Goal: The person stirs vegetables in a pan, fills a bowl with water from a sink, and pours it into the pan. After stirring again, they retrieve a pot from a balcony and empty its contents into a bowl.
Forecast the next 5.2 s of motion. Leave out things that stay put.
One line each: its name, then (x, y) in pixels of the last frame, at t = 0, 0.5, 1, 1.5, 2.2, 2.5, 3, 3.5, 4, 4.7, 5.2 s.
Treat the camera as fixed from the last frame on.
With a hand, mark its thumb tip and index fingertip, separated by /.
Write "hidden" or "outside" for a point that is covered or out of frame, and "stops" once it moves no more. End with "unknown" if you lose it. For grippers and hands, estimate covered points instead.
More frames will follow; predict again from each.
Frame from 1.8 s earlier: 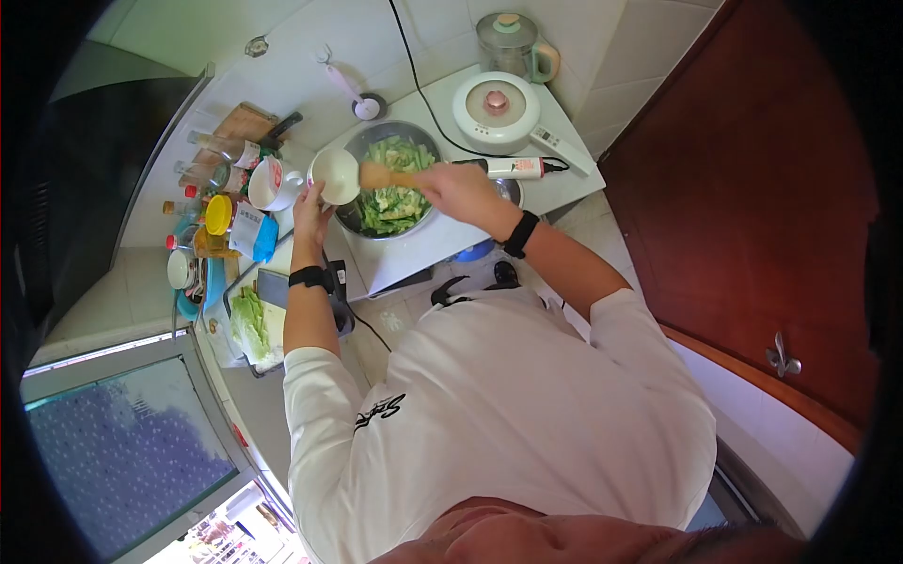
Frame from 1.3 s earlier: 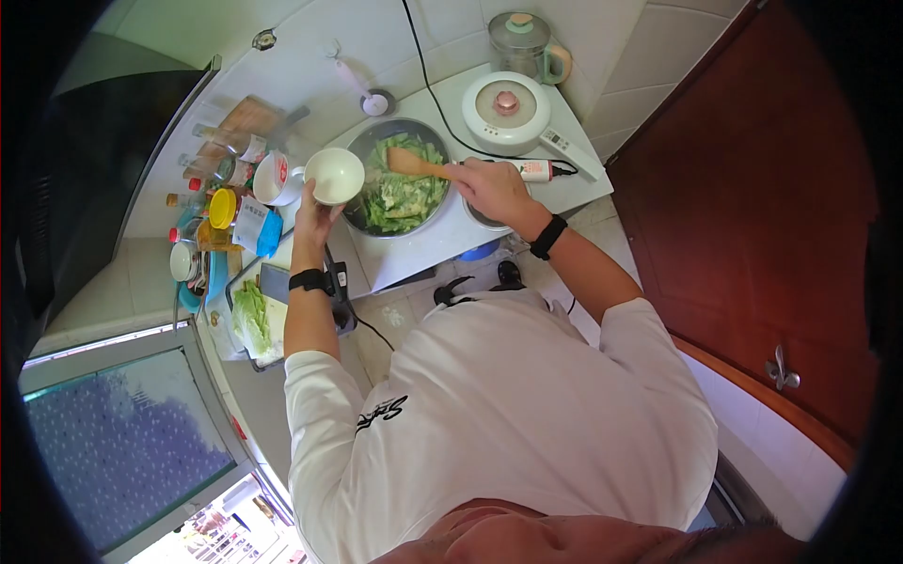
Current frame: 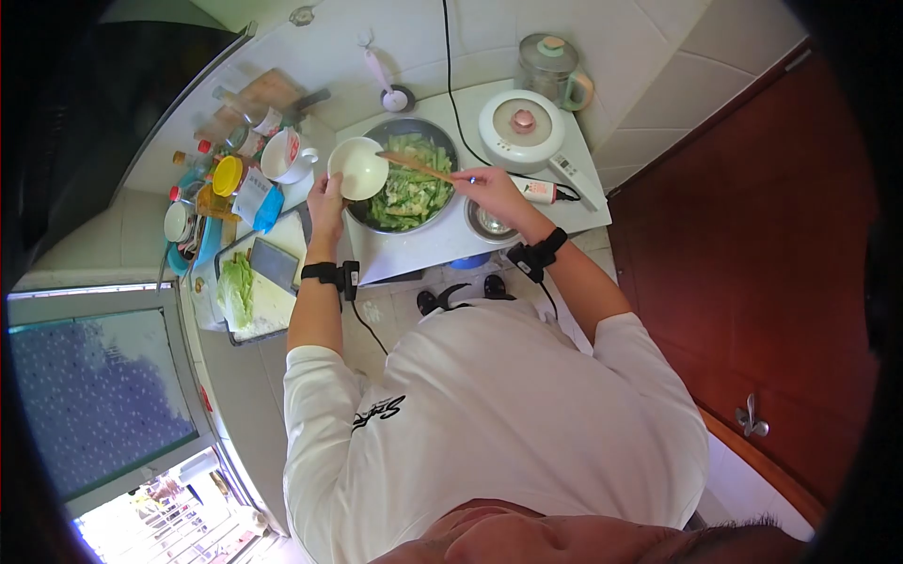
small white bowl: (357, 168) (343, 157) (354, 169) (346, 168) (349, 183) (348, 186) (344, 193) (342, 195) (340, 190) (196, 326) (208, 304)
wooden spatula: (420, 168) (450, 193) (437, 166) (424, 178) (417, 182) (427, 182) (437, 182) (433, 172) (436, 159) (437, 164) (421, 205)
left hand: (336, 173)/(341, 171) (325, 166)/(336, 162) (331, 169)/(339, 170) (323, 173)/(335, 176) (325, 179)/(339, 182) (320, 185)/(337, 187) (321, 191)/(341, 195) (319, 186)/(340, 196) (314, 183)/(331, 185) (196, 344)/(203, 337) (204, 317)/(213, 312)
right hand: (457, 185)/(454, 181) (477, 194)/(471, 198) (473, 165)/(469, 163) (466, 187)/(457, 173) (470, 195)/(458, 181) (473, 198)/(461, 182) (477, 194)/(467, 179) (475, 185)/(467, 171) (471, 171)/(465, 158) (464, 171)/(466, 158) (436, 213)/(446, 203)

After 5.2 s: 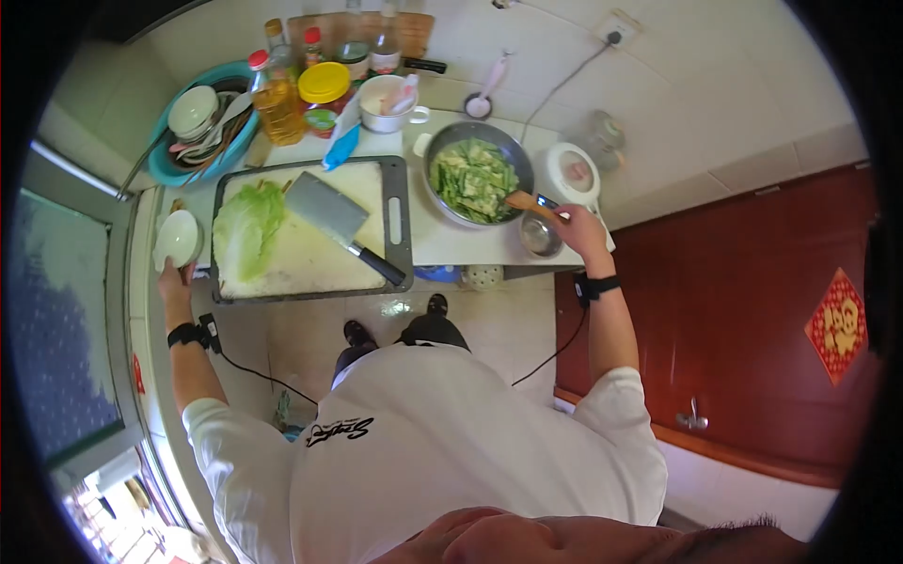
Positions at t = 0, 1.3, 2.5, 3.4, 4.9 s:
wooden spatula: (536, 209) (503, 157) (510, 195) (514, 190) (484, 175)
left hand: (167, 254)/(178, 253) (301, 237)/(294, 231) (301, 221)/(298, 226) stops
right hand: (555, 220)/(559, 214) (519, 166)/(520, 164) (524, 203)/(528, 204) (531, 196)/(537, 197) (496, 182)/(504, 184)

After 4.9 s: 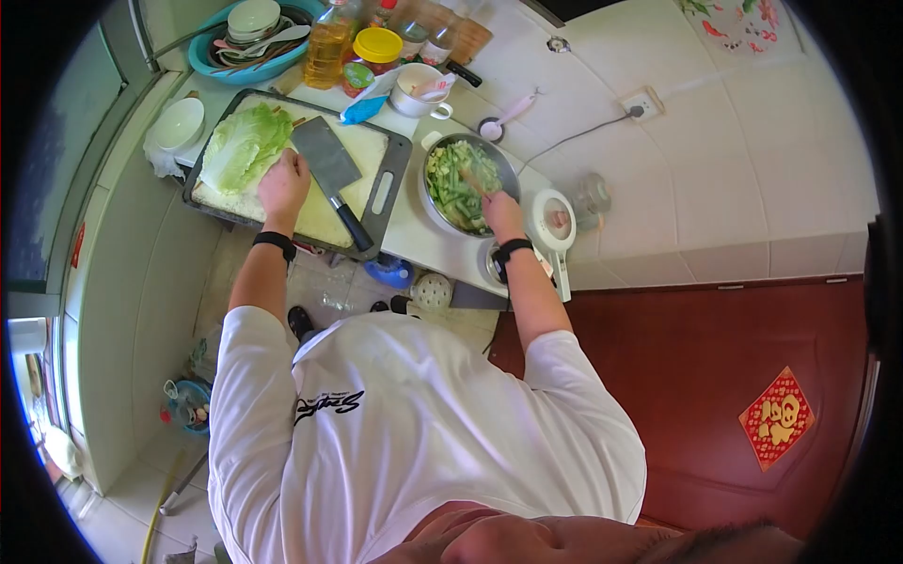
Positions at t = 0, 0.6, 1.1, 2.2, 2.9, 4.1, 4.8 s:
wooden spatula: (477, 186) (488, 189) (504, 216) (497, 200) (509, 230) (501, 178) (492, 189)
right hand: (486, 196)/(491, 202) (492, 181)/(498, 188) (518, 217)/(523, 221) (506, 211)/(509, 212) (528, 230)/(533, 230) (509, 189)/(511, 191) (504, 202)/(505, 202)

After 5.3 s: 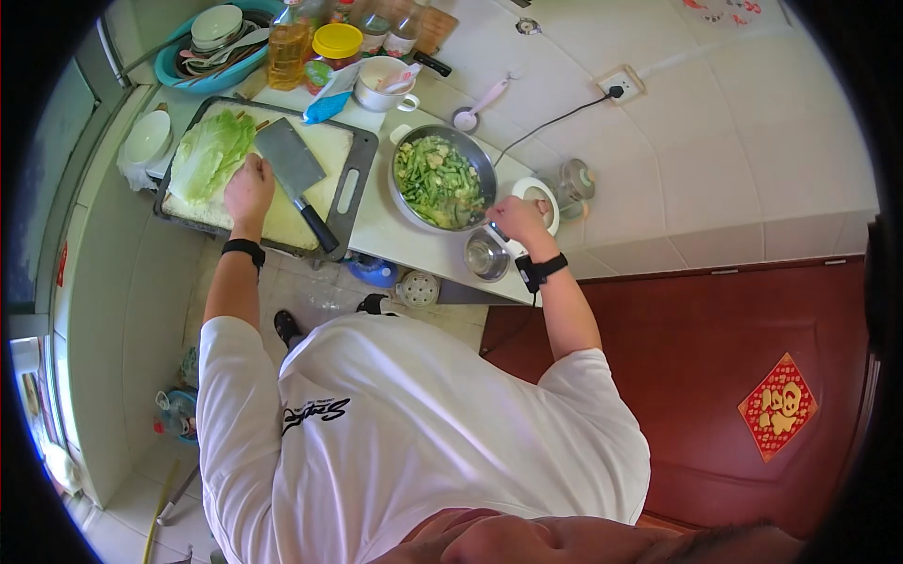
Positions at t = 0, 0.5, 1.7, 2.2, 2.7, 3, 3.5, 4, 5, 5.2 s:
wooden spatula: (478, 216) (458, 169) (477, 169) (482, 221) (458, 183) (464, 227) (453, 177) (455, 194) (455, 172) (445, 170)
right hand: (488, 212)/(491, 214) (468, 180)/(472, 185) (487, 179)/(490, 175) (503, 223)/(508, 220) (468, 194)/(472, 193) (477, 227)/(482, 228) (461, 189)/(466, 193) (469, 203)/(473, 206) (462, 183)/(468, 190) (453, 183)/(458, 188)

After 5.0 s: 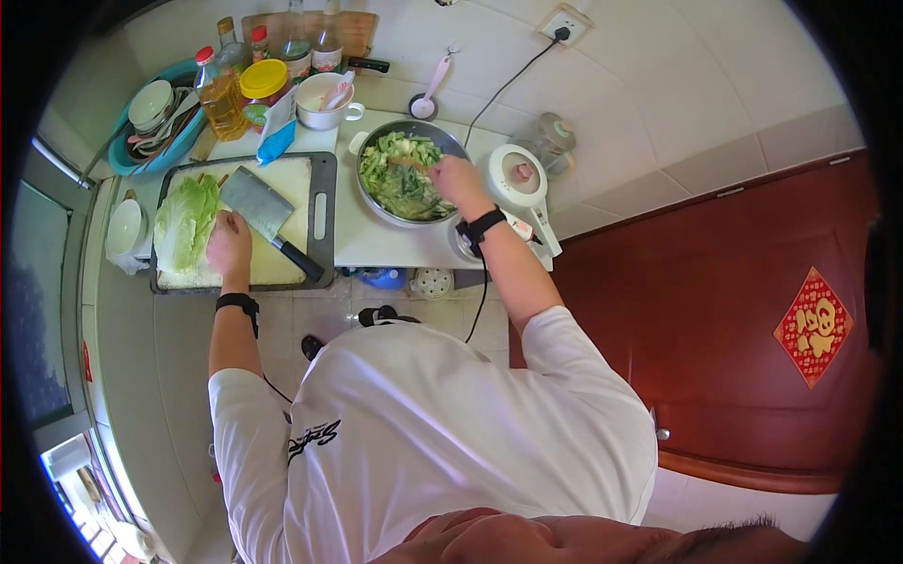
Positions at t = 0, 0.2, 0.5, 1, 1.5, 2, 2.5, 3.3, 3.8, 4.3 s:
wooden spatula: (419, 165) (411, 165) (399, 167) (418, 155) (413, 153) (408, 170) (414, 180) (426, 192) (473, 188) (458, 180)
right hand: (429, 173)/(437, 178) (422, 176)/(429, 178) (420, 175)/(424, 174) (427, 159)/(433, 161) (423, 163)/(424, 162) (432, 172)/(427, 166) (438, 181)/(430, 175) (452, 194)/(440, 190) (492, 176)/(493, 173) (476, 161)/(474, 158)

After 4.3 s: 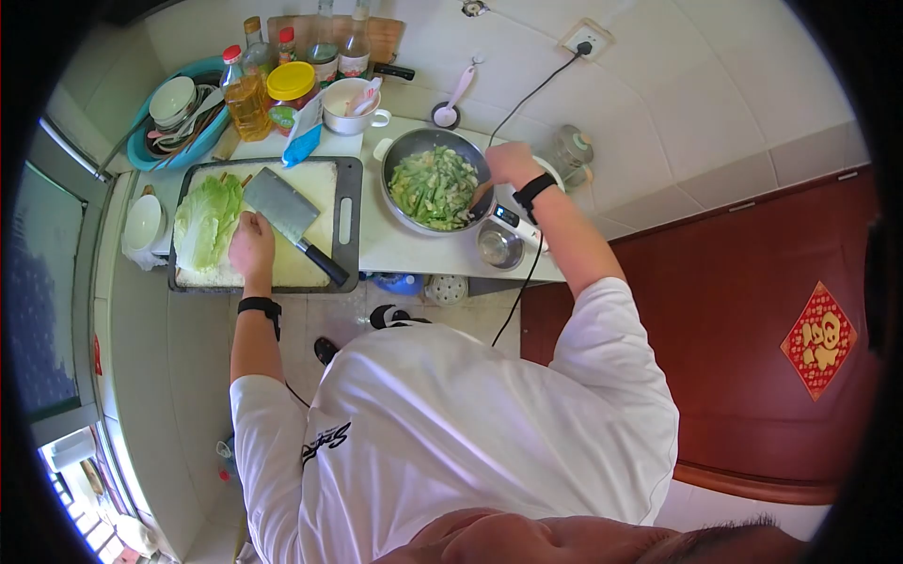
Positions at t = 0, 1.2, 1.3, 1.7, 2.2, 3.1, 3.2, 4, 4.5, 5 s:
wooden spatula: (483, 190) (475, 173) (478, 168) (476, 162) (439, 169) (465, 176) (457, 171) (474, 193) (474, 196) (465, 211)
left hand: (259, 215)/(257, 224) (259, 214)/(257, 225) (258, 215)/(256, 225) (259, 215)/(257, 225) (259, 215)/(256, 226) (259, 215)/(257, 225) (260, 215)/(257, 224) (263, 272)/(265, 277) (260, 373)/(268, 379) (246, 423)/(250, 427)
right hand: (500, 172)/(498, 169) (488, 190)/(483, 186) (492, 187)/(486, 181) (486, 183)/(475, 166) (454, 193)/(446, 176) (475, 190)/(466, 176) (471, 190)/(461, 177) (498, 226)/(495, 214) (488, 237)/(488, 233) (481, 246)/(492, 233)

